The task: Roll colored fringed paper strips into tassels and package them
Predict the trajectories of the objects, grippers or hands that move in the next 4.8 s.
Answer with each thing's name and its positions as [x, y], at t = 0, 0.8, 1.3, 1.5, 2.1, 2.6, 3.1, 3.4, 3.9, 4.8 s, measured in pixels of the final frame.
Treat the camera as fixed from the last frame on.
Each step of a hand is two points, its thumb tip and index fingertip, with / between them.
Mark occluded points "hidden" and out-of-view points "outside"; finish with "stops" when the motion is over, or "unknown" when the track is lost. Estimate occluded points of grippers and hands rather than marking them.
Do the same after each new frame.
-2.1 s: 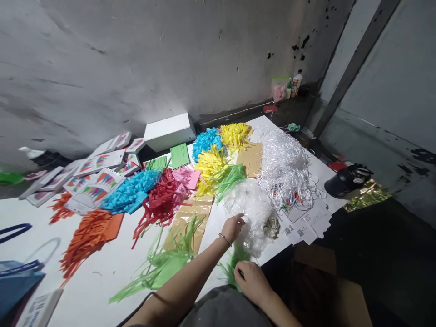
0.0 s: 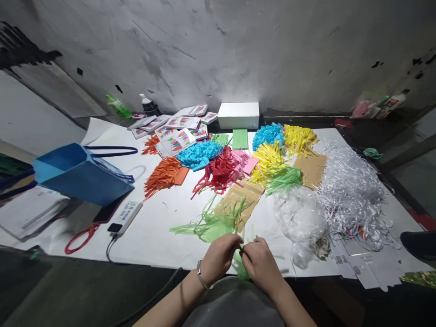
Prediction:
green fringed paper tassel: [240, 263] [147, 243] stops
green fringed paper tassel: [213, 227] [205, 226] [208, 228] [207, 231] [204, 239] [210, 236] [208, 233] [209, 234] [213, 238] [206, 237]
left hand: [237, 248]/[245, 248] [211, 238]/[217, 230] [204, 246]/[211, 236] [201, 244]/[207, 240] [187, 241]/[192, 230] [201, 234]/[202, 237] [203, 230]/[203, 232] [202, 234]/[204, 230] [201, 241]/[204, 243] [197, 233]/[198, 236]
right hand: [244, 253]/[242, 260] [217, 248]/[211, 237] [207, 248]/[205, 241] [208, 242]/[214, 230] [218, 253]/[209, 243] [219, 238]/[218, 238] [211, 248]/[204, 236] [215, 240]/[211, 234] [239, 239]/[236, 230] [216, 237]/[216, 239]

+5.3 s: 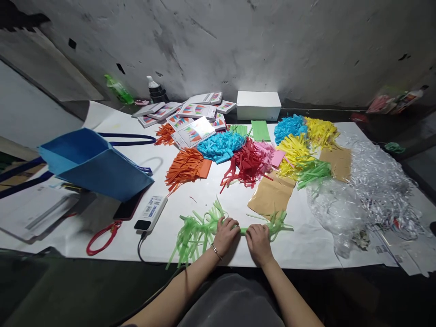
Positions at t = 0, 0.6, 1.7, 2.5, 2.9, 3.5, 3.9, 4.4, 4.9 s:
green fringed paper tassel: [243, 231] [245, 231] [244, 234] [244, 231] [264, 236] [322, 245] [331, 240] [329, 248] [348, 246]
left hand: [239, 232]/[242, 232] [235, 230]/[236, 231] [238, 234]/[237, 235] [242, 231]/[244, 234] [269, 237]/[261, 242] [334, 230]/[322, 233] [343, 223]/[331, 229] [327, 215]/[328, 218] [344, 220]/[335, 219]
right hand: [246, 233]/[245, 232] [254, 228]/[255, 230] [252, 235]/[250, 236] [248, 232]/[247, 234] [269, 234]/[265, 234] [321, 233]/[314, 218] [327, 234]/[323, 236] [334, 246]/[333, 250] [354, 233]/[346, 238]

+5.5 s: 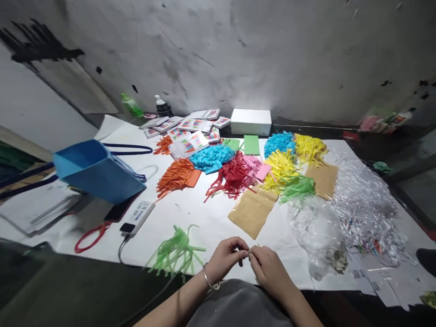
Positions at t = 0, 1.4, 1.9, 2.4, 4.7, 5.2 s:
green fringed paper tassel: [250, 253] [160, 259] [164, 245] [168, 232] [171, 214] [171, 214]
stack of yellow fringed paper: [281, 169] [281, 169] [281, 169] [281, 169] [278, 170] [272, 166]
left hand: [250, 253]/[248, 252] [179, 235]/[178, 227] unknown

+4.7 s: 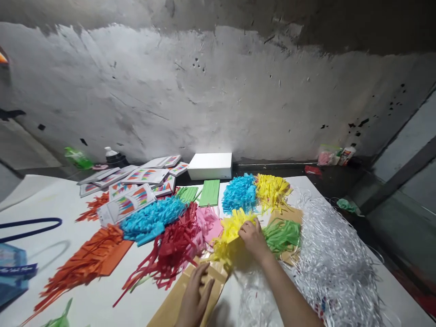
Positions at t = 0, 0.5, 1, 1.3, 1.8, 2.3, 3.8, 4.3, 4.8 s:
stack of yellow fringed paper: [234, 233] [218, 237] outside outside outside outside outside [206, 215] [237, 240]
left hand: [214, 281]/[211, 266] [201, 233]/[203, 230] outside outside outside outside outside [192, 237]/[195, 238] outside
right hand: [244, 235]/[239, 238] [329, 304]/[322, 295] outside outside outside outside outside unknown

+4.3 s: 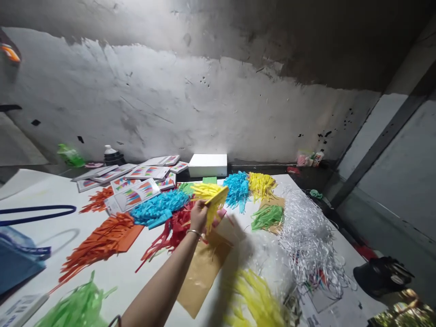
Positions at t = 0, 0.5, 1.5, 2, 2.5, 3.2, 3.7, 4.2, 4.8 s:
stack of yellow fringed paper: [211, 198] [235, 219] stops
single yellow fringed paper sheet: [235, 304] [244, 300] outside outside outside [197, 324] outside outside outside
left hand: [209, 203]/[210, 206] [244, 301]/[248, 290] outside outside [140, 308]/outside outside outside outside outside

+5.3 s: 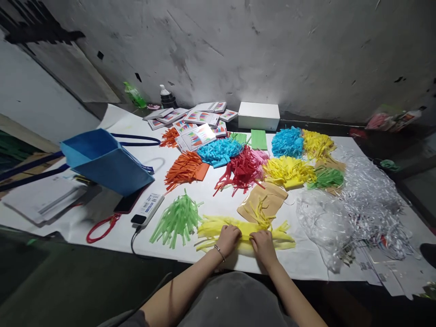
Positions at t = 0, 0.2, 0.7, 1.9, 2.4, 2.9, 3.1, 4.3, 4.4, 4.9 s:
left hand: [241, 236]/[242, 237] [240, 227]/[239, 231] [242, 227]/[240, 222] [242, 232]/[242, 228] [240, 237]/[240, 238] [240, 232]/[239, 233] [241, 236]/[241, 237] [243, 233]/[242, 237] [243, 235]/[243, 237] [243, 248]/[248, 242]
right hand: [253, 236]/[251, 238] [257, 230]/[256, 237] [252, 234]/[250, 236] [249, 232]/[248, 233] [254, 239]/[252, 238] [250, 237]/[249, 239] [247, 236]/[248, 237] [249, 237]/[248, 238] [248, 235]/[247, 238] [254, 226]/[253, 229]

